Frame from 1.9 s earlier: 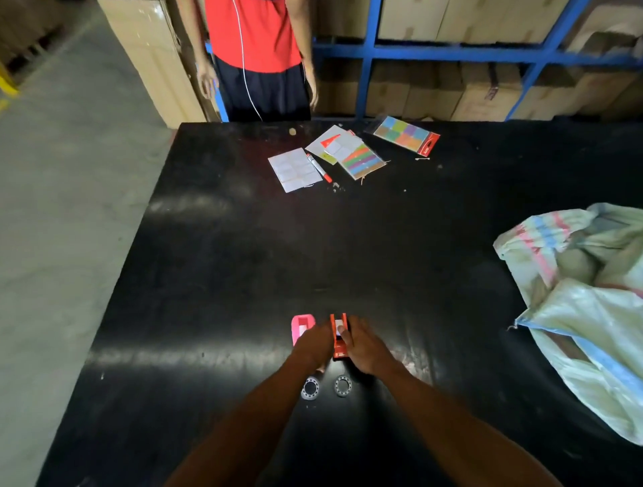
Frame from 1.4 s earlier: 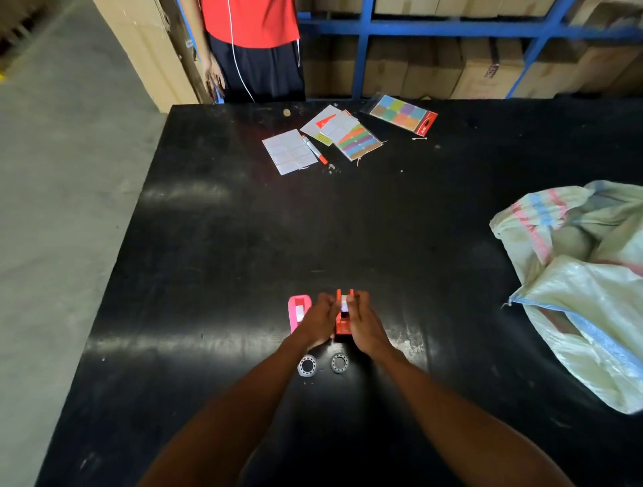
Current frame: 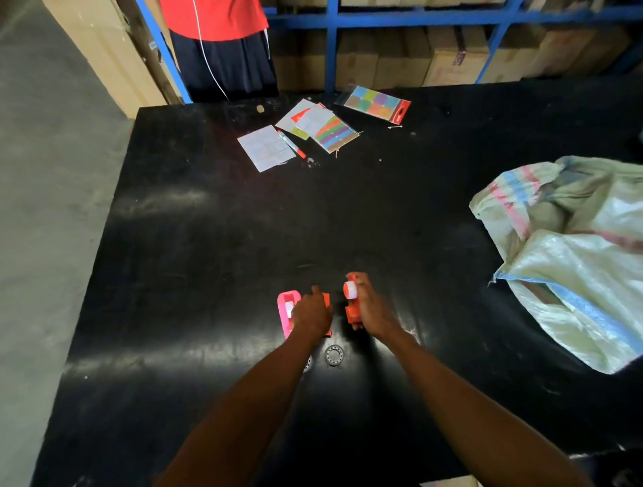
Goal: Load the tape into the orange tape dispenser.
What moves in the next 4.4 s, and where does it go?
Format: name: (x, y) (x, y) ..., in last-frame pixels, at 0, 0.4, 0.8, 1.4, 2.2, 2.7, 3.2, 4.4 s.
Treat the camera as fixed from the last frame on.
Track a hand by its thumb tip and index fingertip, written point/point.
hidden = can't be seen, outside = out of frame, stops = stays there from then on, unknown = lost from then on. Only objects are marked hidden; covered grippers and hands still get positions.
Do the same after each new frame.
orange tape dispenser body: (353, 305) (355, 305) (356, 301) (352, 305) (378, 315) (365, 320) (361, 339) (355, 330)
orange tape dispenser side cover: (327, 309) (325, 315) (325, 329) stops
small tape roll with white tab: (351, 290) (349, 290) (352, 284) (347, 286) (360, 351) stops
small clear tape roll: (334, 355) (334, 355) (334, 355) (334, 355) (334, 355) (334, 354) (345, 344) (348, 314)
left hand: (330, 302)/(313, 286) (328, 296)/(312, 284) (348, 273)/(350, 285) (342, 294)/(342, 287) (364, 355)/(358, 346) (344, 376)/(336, 330) (354, 355)/(343, 335) (350, 310)/(351, 308)
right hand: (357, 278)/(345, 278) (355, 281)/(347, 278) (361, 278)/(353, 273) (355, 279)/(347, 271) (382, 295)/(375, 288) (367, 299)/(359, 294) (359, 319)/(353, 313) (356, 303)/(343, 304)

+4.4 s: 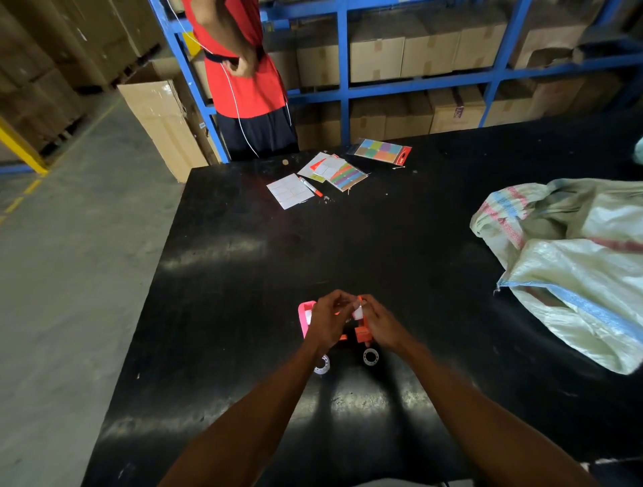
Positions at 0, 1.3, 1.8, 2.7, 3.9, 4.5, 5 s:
orange tape dispenser body: (363, 323) (367, 311) (369, 304) (352, 302) (346, 296) stops
orange tape dispenser side cover: (342, 335) (345, 318) (353, 302) (342, 300) (337, 295) (334, 292) (332, 293)
small clear tape roll: (357, 311) (363, 301) (365, 293) (349, 289) (344, 285) (340, 283) (338, 283)
left hand: (357, 303)/(357, 301) (349, 313)/(335, 309) (353, 299)/(361, 300) (343, 293)/(349, 302) (338, 287)/(346, 292) stops
right hand: (363, 300)/(353, 303) (370, 293)/(361, 290) (371, 286)/(362, 283) (354, 281)/(343, 280) (349, 277)/(342, 264) (344, 287)/(339, 274) (343, 283)/(343, 283)

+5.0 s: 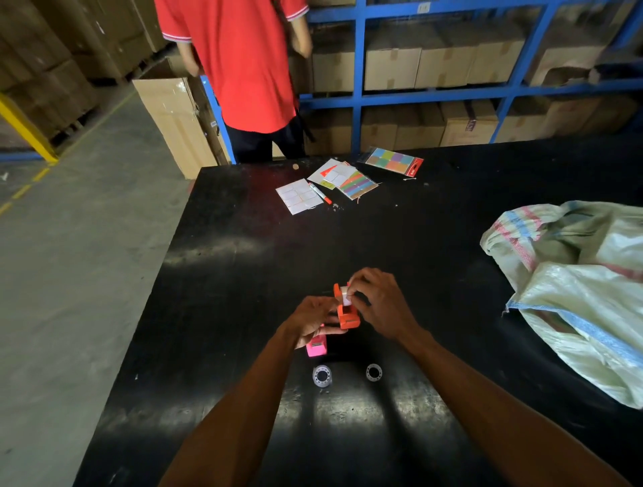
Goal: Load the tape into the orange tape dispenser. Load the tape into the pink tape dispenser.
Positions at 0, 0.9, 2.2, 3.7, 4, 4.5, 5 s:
orange tape dispenser body: (349, 309) (343, 308) (352, 327) stops
orange tape dispenser side cover: (340, 306) (335, 307) (346, 323) hidden hidden hidden hidden
small clear tape roll: (346, 296) (341, 298) (351, 317) stops
left hand: (345, 302)/(351, 306) (340, 304)/(347, 310) (347, 316)/(347, 326) (312, 353)/(308, 308) (311, 352)/(308, 309) (313, 353)/(308, 308) (298, 321)/(302, 319)
right hand: (352, 297)/(351, 297) (351, 325)/(353, 327) (358, 325)/(351, 317) (316, 326)/(313, 319) (314, 329)/(316, 322) (317, 328)/(318, 325) (314, 323)/(316, 317)

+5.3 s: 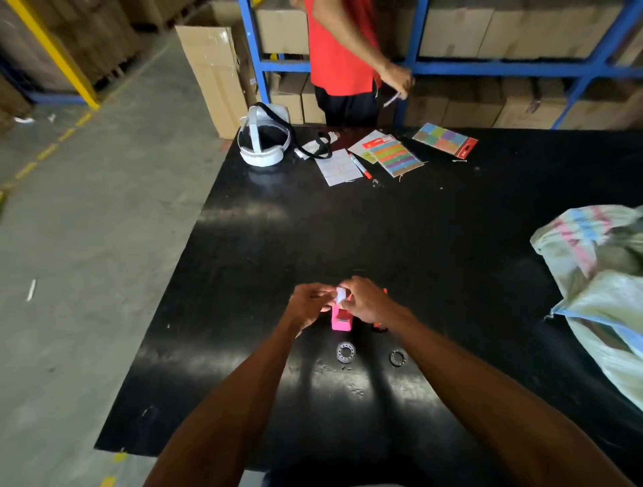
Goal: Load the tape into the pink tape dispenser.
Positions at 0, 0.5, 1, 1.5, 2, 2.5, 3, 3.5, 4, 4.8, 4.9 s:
small clear tape roll: (346, 352) (346, 352) (345, 352) (348, 340) (344, 318) (332, 306) (338, 310) (350, 302) (345, 299) stops
small tape roll with white tab: (342, 295) (370, 352) (364, 364) (358, 375) stops
left hand: (332, 297)/(333, 295) (330, 317)/(331, 317) (326, 315)/(327, 316) (325, 315)/(327, 316) (324, 317)/(330, 313) (321, 304)/(322, 302) (328, 305)/(330, 308) (333, 299)/(335, 300) (334, 308)/(331, 296) (335, 305)/(336, 289) (334, 306)/(336, 290)
right hand: (343, 301)/(344, 293) (374, 360)/(370, 350) (347, 362)/(350, 338) (340, 351)/(341, 334) (337, 330)/(345, 308) (328, 308)/(334, 295) (332, 323)/(335, 307) (349, 311)/(351, 292) (341, 300)/(344, 287) (342, 294)/(344, 290) (344, 290)/(345, 292)

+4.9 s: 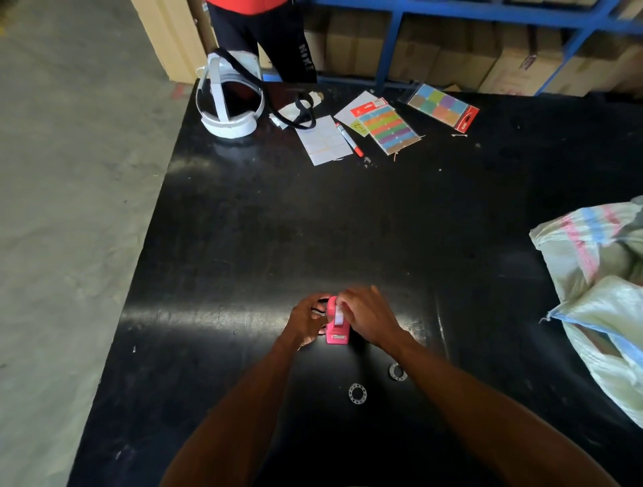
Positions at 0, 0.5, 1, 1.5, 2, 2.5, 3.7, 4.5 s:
small tape roll with white tab: (398, 372) (398, 372) (398, 372) (398, 372) (398, 372) hidden (343, 364) (305, 319)
small tape roll with white tab: (358, 394) (358, 394) (358, 394) (358, 394) (358, 394) (358, 394) (301, 345) (290, 321)
left hand: (330, 322)/(330, 301) (332, 321)/(332, 301) (329, 320)/(333, 300) (330, 321)/(333, 300) (333, 320)/(334, 298) (332, 320)/(321, 296) (305, 358)/(306, 338) (290, 329)/(293, 313)
right hand: (342, 306)/(342, 306) (337, 316)/(342, 310) (339, 329)/(342, 331) (340, 346)/(339, 348) (345, 343)/(339, 337) (357, 363)/(356, 352) (342, 371)/(342, 358) (315, 317)/(311, 314)

